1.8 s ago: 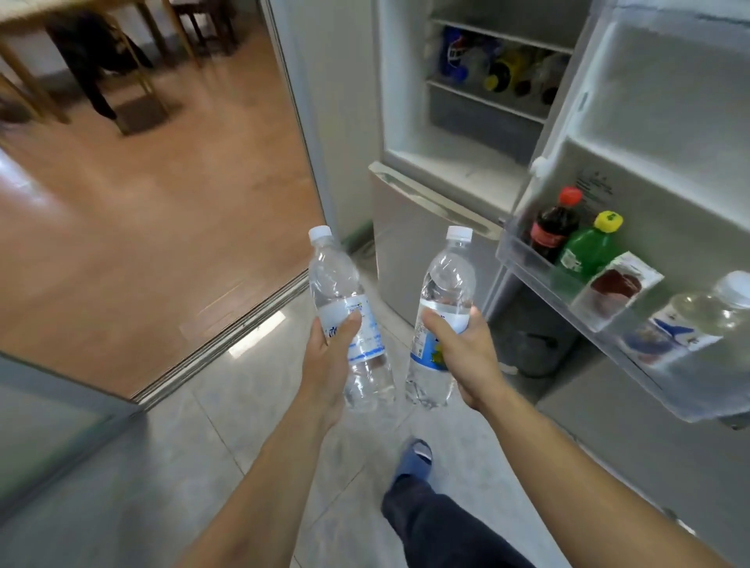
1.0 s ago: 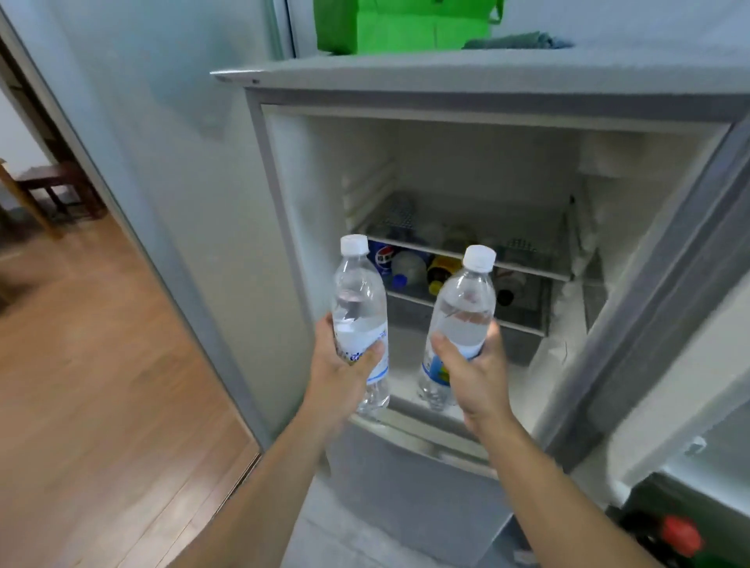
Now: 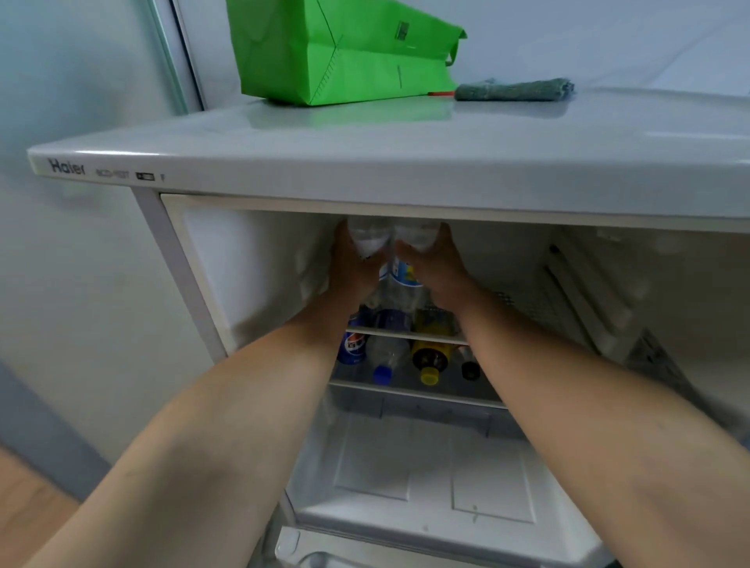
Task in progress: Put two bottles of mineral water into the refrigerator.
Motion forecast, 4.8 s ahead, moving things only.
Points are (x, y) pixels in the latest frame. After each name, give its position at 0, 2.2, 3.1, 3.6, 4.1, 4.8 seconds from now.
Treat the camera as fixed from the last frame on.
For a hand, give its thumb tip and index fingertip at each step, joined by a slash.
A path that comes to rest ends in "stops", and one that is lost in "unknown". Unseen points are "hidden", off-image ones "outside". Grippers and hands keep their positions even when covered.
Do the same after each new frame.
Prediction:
clear water bottle with white cap: (369, 244) (360, 224) (360, 224) hidden hidden hidden
clear water bottle with white cap: (410, 258) (396, 223) (396, 223) hidden hidden hidden
left hand: (395, 246)/(357, 221) (342, 280)/(336, 265) (406, 362)/(417, 386) outside outside outside
right hand: (393, 242)/(421, 225) (353, 280)/(362, 255) (469, 362)/(463, 364) outside unknown

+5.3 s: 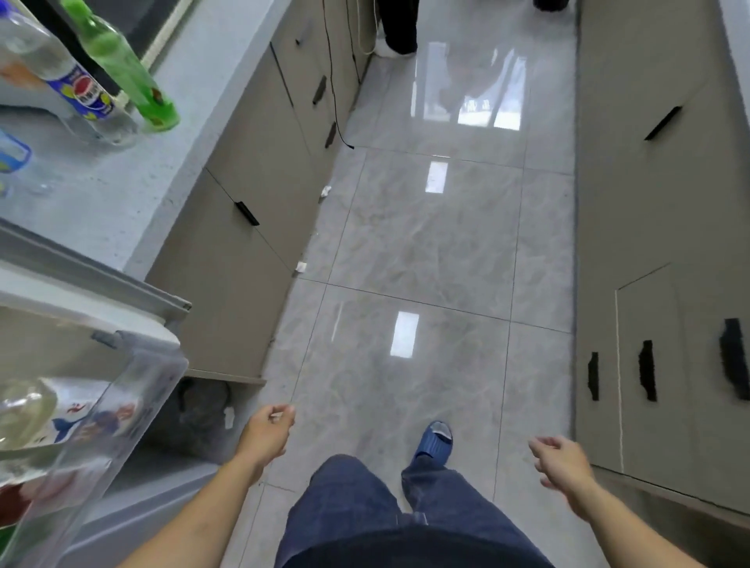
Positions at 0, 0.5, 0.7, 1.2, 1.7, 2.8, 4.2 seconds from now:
clear water bottle with white cap: hidden hidden outside outside outside outside (445, 515)
clear water bottle with white cap: (12, 156) (12, 156) (12, 156) (12, 156) (12, 156) (49, 148) (341, 435)
left hand: (290, 408)/(291, 412) (278, 370)/(282, 377) (272, 319)/(277, 325) (208, 232)/(215, 237) (14, 192)/outside outside (426, 537)/(411, 508)
right hand: (530, 444)/(532, 446) (452, 256)/(452, 259) (419, 218)/(421, 222) (311, 172)/(313, 174) (57, 130)/(50, 129) (23, 138)/(11, 114) (356, 464)/(359, 470)

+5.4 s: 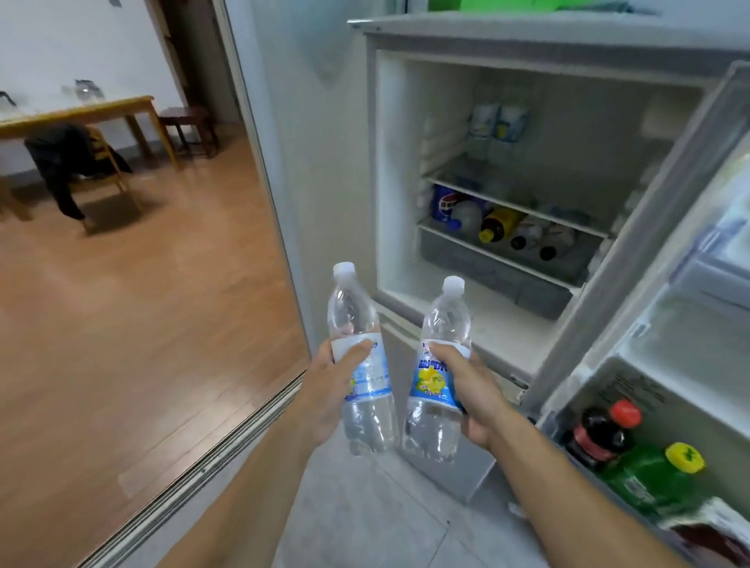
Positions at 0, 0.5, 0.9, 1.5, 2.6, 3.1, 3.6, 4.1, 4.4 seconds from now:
clear water bottle with white cap: (361, 361) (375, 236) (418, 201) (484, 153) (521, 141) (525, 142) (523, 132) hidden hidden
clear water bottle with white cap: (438, 370) (452, 264) (495, 206) (532, 165) (547, 146) (550, 144) (554, 147) (554, 147) hidden
left hand: (370, 348)/(361, 335) (388, 224)/(389, 223) (433, 202)/(426, 190) (502, 141)/(494, 131) (525, 156)/(513, 136) (519, 166)/(514, 148) (516, 168)/(518, 160) (544, 277)/(553, 264) (519, 423)/(531, 412)
right hand: (425, 350)/(426, 346) (440, 252)/(466, 250) (477, 204)/(509, 196) (524, 149)/(558, 140) (532, 158)/(559, 153) (533, 166)/(562, 154) (551, 186)/(551, 184) (555, 323)/(556, 314) (560, 555)/(565, 545)

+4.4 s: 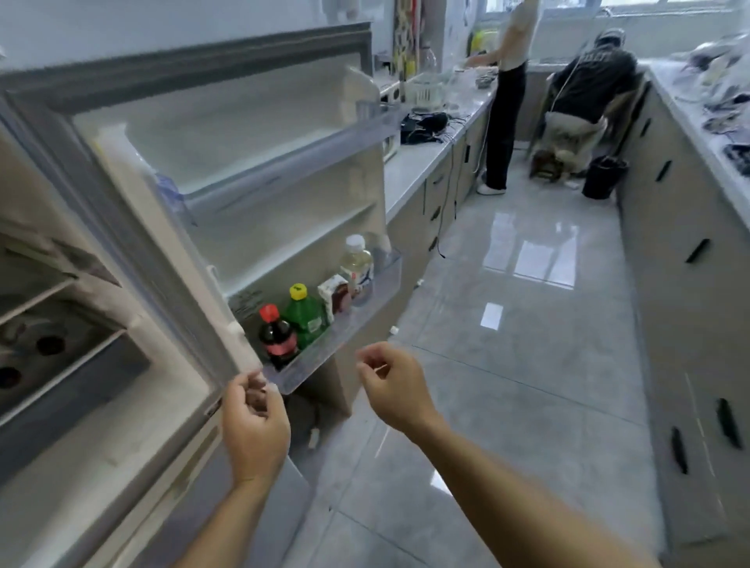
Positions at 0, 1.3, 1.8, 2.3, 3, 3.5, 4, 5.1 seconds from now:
clear water bottle with white cap: hidden hidden (280, 199) (280, 199) (280, 199) (280, 199) (284, 201) (304, 239)
clear water bottle with white cap: hidden hidden hidden (275, 177) (275, 177) (275, 177) (278, 178) (309, 194)
left hand: (269, 384)/(262, 370) (426, 380)/(423, 377) (444, 345)/(435, 345) (414, 313)/(408, 318) (380, 231)/(375, 232) (304, 161)/(288, 165) (282, 160)/(271, 158) (327, 194)/(303, 207)
right hand: (360, 364)/(354, 360) (612, 521)/(614, 518) (587, 350)/(588, 351) (505, 263)/(505, 263) (415, 220)/(413, 219) (314, 160)/(309, 159) (266, 155)/(253, 157) (318, 187)/(307, 177)

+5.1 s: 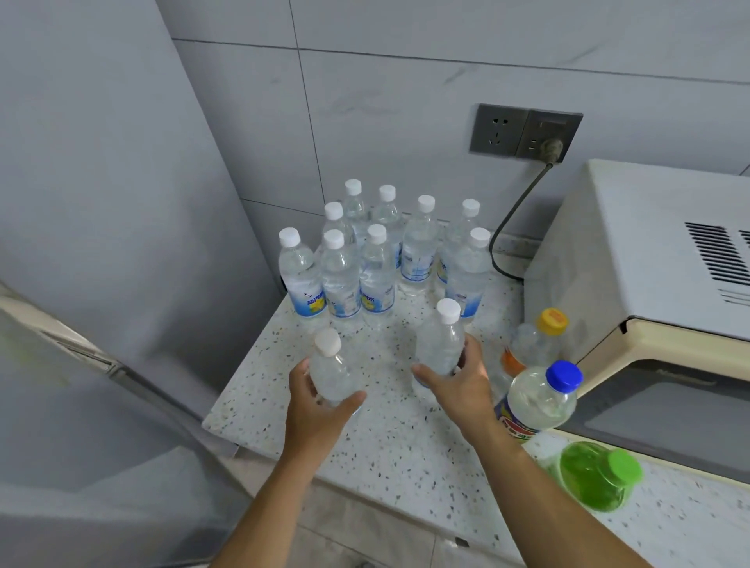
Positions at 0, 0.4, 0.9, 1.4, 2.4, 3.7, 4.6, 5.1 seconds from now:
clear water bottle with white cap: (334, 375) (321, 370) (304, 536) outside outside outside outside outside
clear water bottle with white cap: (438, 347) (445, 357) (437, 502) outside outside outside (9, 113) (70, 87)
left hand: (366, 397)/(320, 359) (345, 391)/(326, 371) outside/(325, 544) outside unknown
right hand: (411, 365)/(451, 331) (417, 366)/(444, 341) (432, 489)/(407, 494) outside outside outside outside/(13, 79) (38, 78)/(83, 64)

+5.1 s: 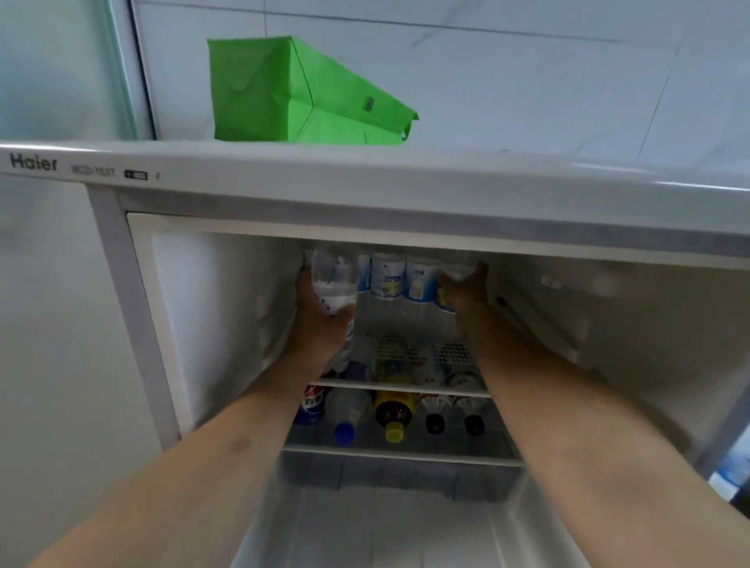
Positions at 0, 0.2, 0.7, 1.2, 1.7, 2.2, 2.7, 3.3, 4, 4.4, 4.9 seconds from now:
clear water bottle with white cap: (335, 299) (330, 293) (328, 297) (323, 285) (319, 295) (319, 295) hidden hidden hidden hidden hidden
left hand: (353, 306)/(314, 266) (349, 305)/(316, 267) (346, 322)/(316, 292) (337, 316)/(303, 291) (367, 319)/(352, 294) (385, 333)/(376, 310) outside outside outside unknown
right hand: (435, 277)/(476, 264) (434, 291)/(475, 274) (437, 302)/(468, 290) (421, 316)/(454, 300) (426, 303)/(454, 294) (471, 357)/(475, 357) outside unknown

